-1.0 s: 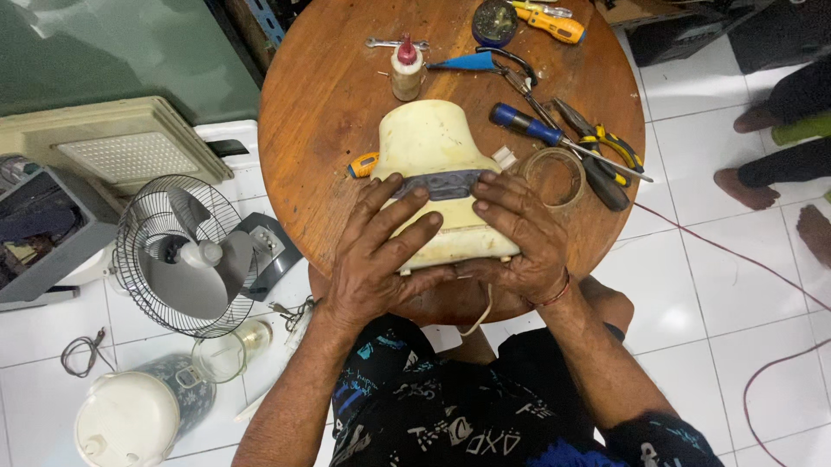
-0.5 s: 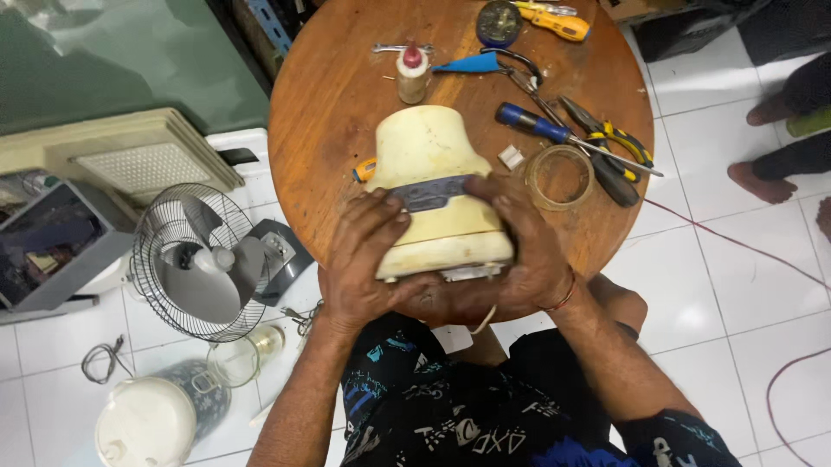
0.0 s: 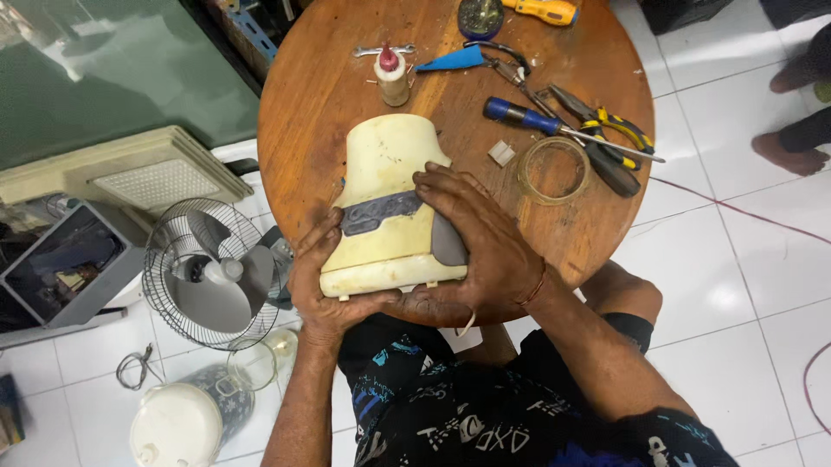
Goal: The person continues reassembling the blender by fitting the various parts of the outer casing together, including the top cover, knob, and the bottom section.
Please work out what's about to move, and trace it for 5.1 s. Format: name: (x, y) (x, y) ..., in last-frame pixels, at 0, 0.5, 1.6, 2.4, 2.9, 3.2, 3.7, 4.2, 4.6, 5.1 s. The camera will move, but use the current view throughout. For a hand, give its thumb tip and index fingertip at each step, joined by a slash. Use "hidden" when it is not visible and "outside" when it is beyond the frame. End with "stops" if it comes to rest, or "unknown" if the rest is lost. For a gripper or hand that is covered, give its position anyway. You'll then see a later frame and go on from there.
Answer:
cream and gray blender base: (393, 209) (397, 212) (412, 250) (430, 243) (427, 249) (424, 245) (424, 248) (429, 237) (434, 257) (413, 259)
left hand: (403, 302)/(337, 237) (342, 286)/(323, 231) (402, 329)/(346, 229) (420, 327)/(359, 229) (421, 323)/(367, 226) (425, 315)/(358, 238) (422, 317)/(360, 239) (419, 295)/(359, 231) (414, 295)/(377, 244) (368, 293)/(440, 283)
right hand: (412, 312)/(417, 196) (485, 271)/(501, 209) (506, 214)/(452, 178) (498, 191)/(452, 167) (440, 253)/(446, 246) (445, 232)/(444, 234) (451, 239)/(425, 239) (494, 271)/(499, 236) (507, 307)/(513, 264) (546, 296)/(569, 226)

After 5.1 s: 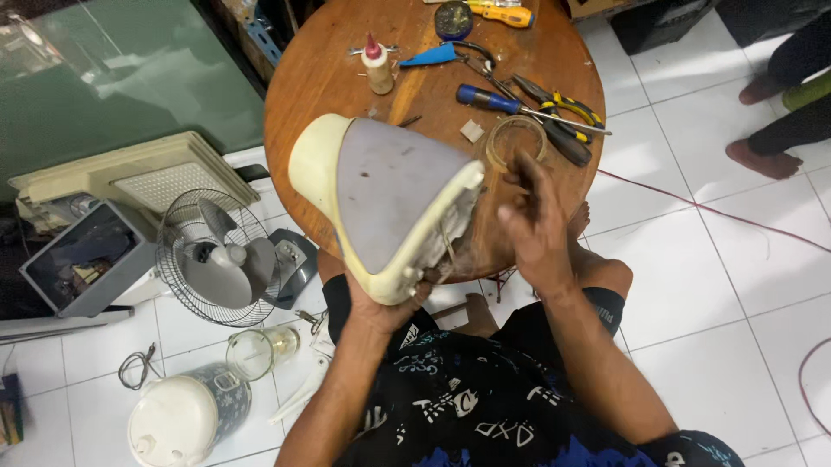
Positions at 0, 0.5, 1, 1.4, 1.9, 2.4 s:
cream and gray blender base: (387, 201) (402, 200) (428, 180) stops
left hand: (347, 227)/(412, 227) (420, 241)/(450, 225) (435, 258)/(485, 266) (365, 162)/(351, 125) (393, 156)/(394, 138) (394, 152)/(392, 150)
right hand: (492, 216)/(512, 164) (450, 185)/(461, 152) (436, 133)/(453, 121) (443, 140)/(456, 98) (451, 166)/(449, 107) (458, 162)/(464, 115)

